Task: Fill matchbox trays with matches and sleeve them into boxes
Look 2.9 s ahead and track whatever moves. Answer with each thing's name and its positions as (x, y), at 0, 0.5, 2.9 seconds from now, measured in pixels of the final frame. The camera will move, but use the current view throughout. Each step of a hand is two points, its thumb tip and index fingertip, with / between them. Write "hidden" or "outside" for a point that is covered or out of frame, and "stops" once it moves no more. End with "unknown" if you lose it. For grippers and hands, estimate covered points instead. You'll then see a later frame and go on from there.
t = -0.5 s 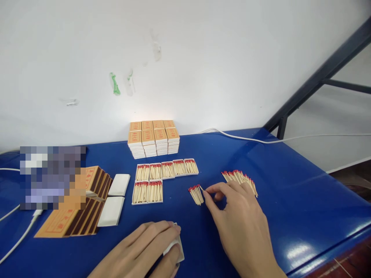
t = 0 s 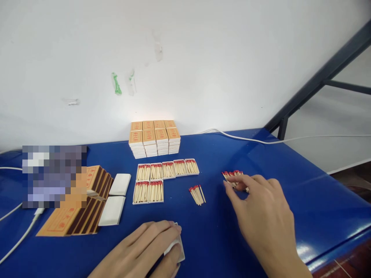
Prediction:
right hand: (227, 179)/(227, 184) (231, 180)/(229, 184) (235, 180)/(234, 184)

